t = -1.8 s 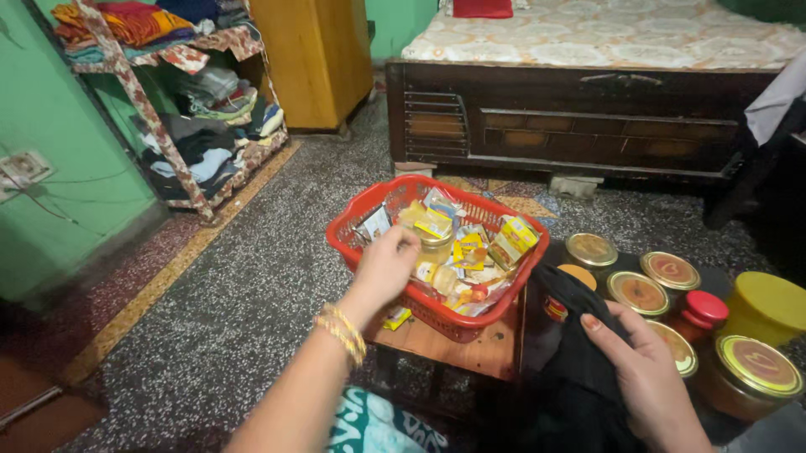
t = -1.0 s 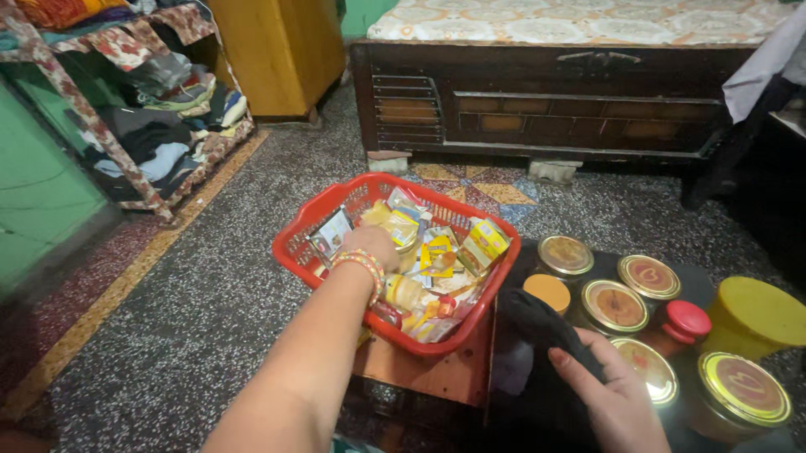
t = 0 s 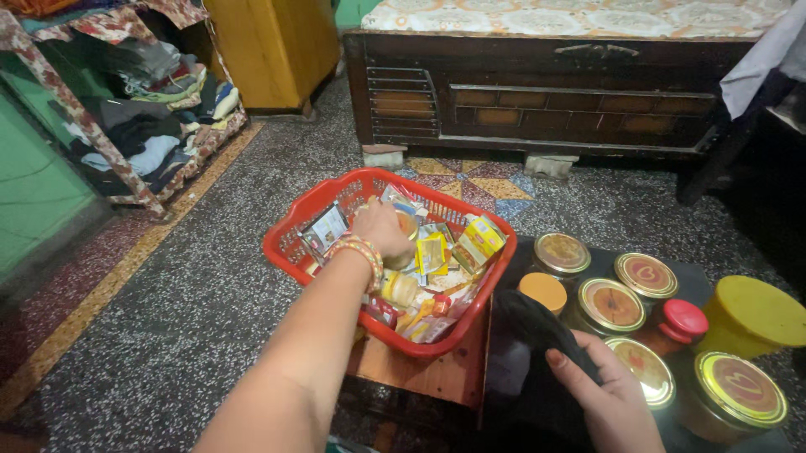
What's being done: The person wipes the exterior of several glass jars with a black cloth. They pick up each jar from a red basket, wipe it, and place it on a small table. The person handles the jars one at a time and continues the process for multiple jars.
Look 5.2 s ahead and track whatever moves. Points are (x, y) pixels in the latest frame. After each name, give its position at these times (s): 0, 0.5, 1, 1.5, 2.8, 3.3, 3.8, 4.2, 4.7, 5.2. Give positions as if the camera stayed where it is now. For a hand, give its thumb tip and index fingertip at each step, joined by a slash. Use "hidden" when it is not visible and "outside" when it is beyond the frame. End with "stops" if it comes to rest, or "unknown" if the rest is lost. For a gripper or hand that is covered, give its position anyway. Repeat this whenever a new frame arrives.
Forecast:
glass jar of tan powder with gold lid: (399, 239) (432, 236) (512, 359) (482, 383) hidden (516, 430) outside outside (462, 419) (481, 437)
black cloth: (539, 371) (537, 381) (514, 447) outside (493, 421) outside (608, 420) outside outside outside
left hand: (411, 251)/(387, 223) (434, 247)/(413, 190) (513, 369)/(477, 304) (497, 414)/(477, 339) (505, 451)/(499, 389) outside/(510, 399) outside/(545, 432) outside/(523, 439) (436, 430)/(470, 378) outside/(486, 390)
right hand: (557, 359)/(550, 338) (568, 340)/(557, 322) (563, 372)/(536, 345) (548, 405)/(541, 374) outside/(479, 426) (581, 397)/(577, 399) (688, 345)/(660, 333) (569, 414)/(553, 343) (556, 442)/(558, 377) outside/(557, 372)

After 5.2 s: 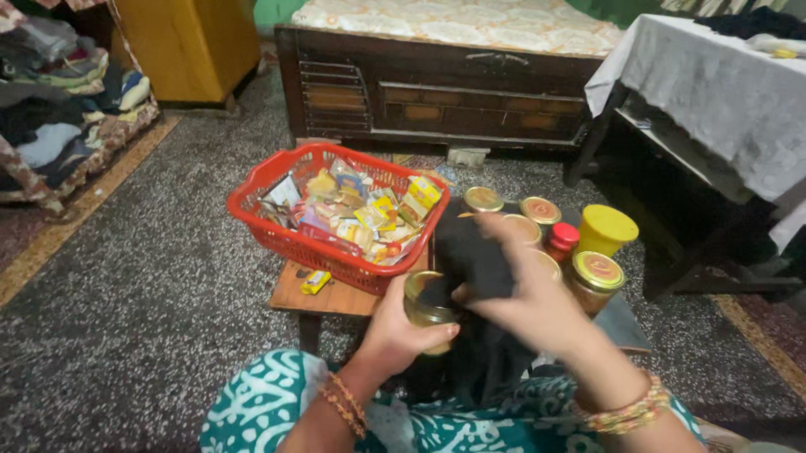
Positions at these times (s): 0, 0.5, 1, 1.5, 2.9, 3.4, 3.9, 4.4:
glass jar of tan powder with gold lid: (429, 311) (439, 313) (435, 314) (430, 315) (424, 293) (428, 300) (442, 302) (436, 311)
black cloth: (481, 308) (477, 358) (427, 301) (470, 345) (451, 312) (447, 343) (452, 356) (444, 370)
left hand: (455, 333)/(431, 275) (463, 347)/(437, 281) (442, 321)/(422, 272) (449, 328)/(435, 277) (430, 293)/(426, 282) (413, 285)/(430, 277) (429, 297)/(415, 296) (419, 301)/(430, 287)
right hand: (470, 302)/(478, 229) (427, 291)/(417, 274) (402, 331)/(419, 274) (435, 264)/(431, 265) (442, 302)/(469, 258) (461, 295)/(476, 261) (471, 291)/(477, 273) (482, 285)/(461, 281)

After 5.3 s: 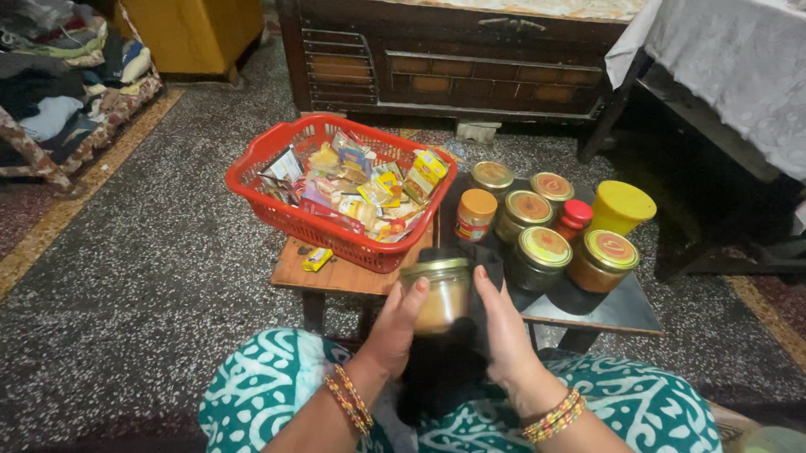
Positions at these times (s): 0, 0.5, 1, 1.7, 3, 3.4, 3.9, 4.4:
black cloth: (450, 352) (450, 327) (443, 364) (445, 364) stops
left hand: (422, 280)/(435, 268) (441, 294)/(430, 276) (420, 280)/(430, 271) (416, 283)/(435, 274) (431, 286)/(417, 280) (434, 289)/(414, 279) (440, 295)/(417, 279) (446, 300)/(415, 276)
right hand: (483, 267)/(470, 257) (459, 287)/(479, 252) (483, 274)/(457, 274) (483, 277)/(465, 259) (456, 302)/(467, 261) stops

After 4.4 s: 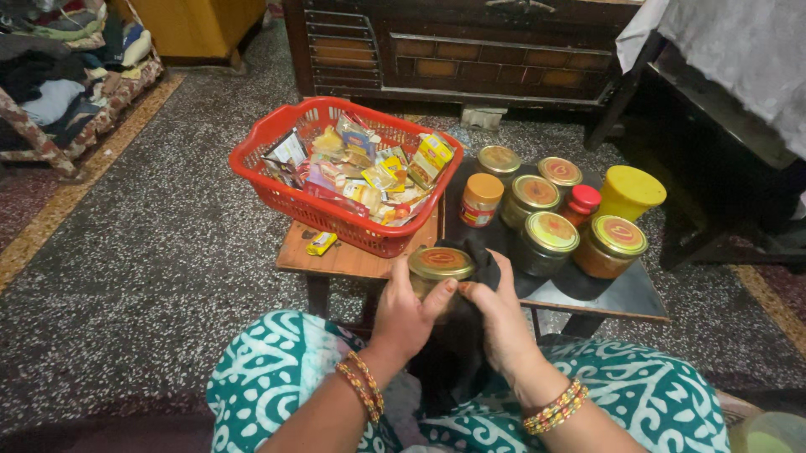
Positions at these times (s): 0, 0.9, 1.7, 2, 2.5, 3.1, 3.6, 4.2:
glass jar of tan powder with gold lid: (441, 277) hidden (496, 263) (526, 265) (552, 264) (588, 267) (592, 273) (574, 274)
black cloth: (456, 342) (457, 266) (502, 336) (550, 325) (559, 348) (594, 354) (593, 358) (576, 356)
left hand: (453, 283)/(422, 260) (397, 249)/(420, 248) (490, 239)/(483, 227) (551, 262)/(506, 246) (550, 235)/(543, 231) (613, 257)/(548, 234) (609, 245)/(591, 233) (616, 285)/(553, 242)
right hand: (469, 287)/(475, 251) (425, 335)/(420, 279) (543, 258)/(522, 242) (572, 267)/(585, 229) (602, 257)/(557, 246) (641, 267)/(629, 237) (645, 265)/(607, 244) (628, 264)/(588, 248)

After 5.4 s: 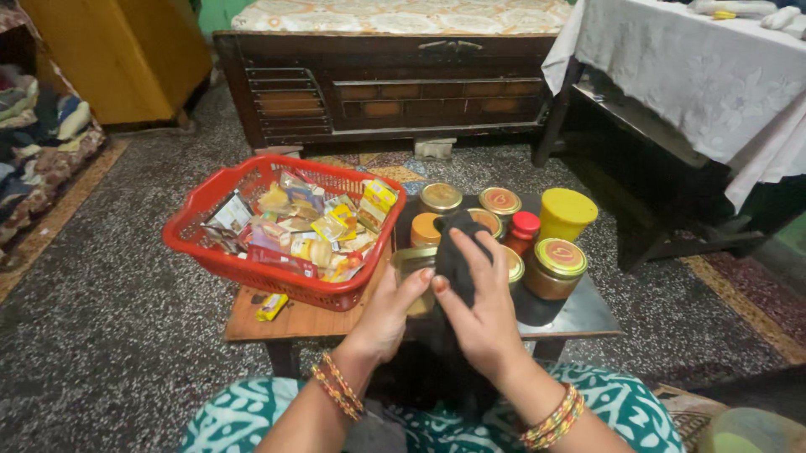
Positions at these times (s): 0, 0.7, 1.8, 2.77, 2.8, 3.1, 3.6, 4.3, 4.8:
glass jar of tan powder with gold lid: (417, 277) (403, 280) (440, 312) (431, 317) (433, 317) (437, 331) (438, 323) (432, 329) (427, 334)
black cloth: (447, 315) (445, 284) (446, 386) (460, 375) (460, 375) (449, 402) (441, 395) (415, 347) (446, 409)
left hand: (426, 271)/(428, 253) (409, 274)/(410, 260) (428, 319)/(404, 286) (450, 362)/(414, 283) (451, 364)/(414, 283) (448, 381)/(405, 290) (424, 329)/(427, 310) (433, 354)/(400, 301) (441, 366)/(405, 301)
right hand: (438, 283)/(458, 236) (424, 333)/(428, 283) (480, 288)/(451, 283) (493, 282)/(455, 283) (490, 283)/(452, 286) (458, 312)/(439, 307) (456, 307)/(457, 282) (404, 372)/(404, 318) (462, 304)/(447, 287)

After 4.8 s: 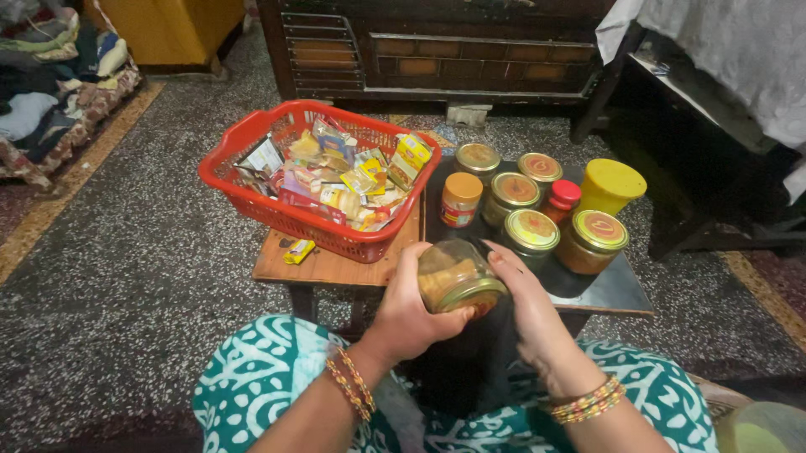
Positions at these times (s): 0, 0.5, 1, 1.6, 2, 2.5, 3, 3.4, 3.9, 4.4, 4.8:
glass jar of tan powder with gold lid: (458, 281) (442, 304) (430, 281) (423, 293) (427, 287) (407, 264) (428, 286) (410, 281) (407, 276) (439, 293) (409, 275)
black cloth: (469, 355) (469, 326) (465, 313) (449, 343) (460, 338) (441, 267) (458, 339) (436, 326) (431, 285) (465, 347) (444, 317)
left hand: (471, 311)/(440, 245) (460, 318)/(454, 257) (410, 266)/(435, 257) (424, 264)/(444, 262) (416, 264)/(433, 254) (400, 258)/(430, 254) (420, 265)/(440, 256) (400, 258)/(420, 248) (400, 252)/(421, 247) (420, 266)/(448, 265) (382, 255)/(408, 245)
right hand: (496, 255)/(481, 239) (463, 285)/(452, 256) (469, 281)/(481, 243) (446, 279)/(455, 239) (444, 231)/(431, 229) (405, 296)/(434, 245) (451, 238)/(437, 230) (430, 261)/(440, 233) (422, 275)/(441, 235) (476, 249)/(453, 242) (449, 285)/(464, 254)

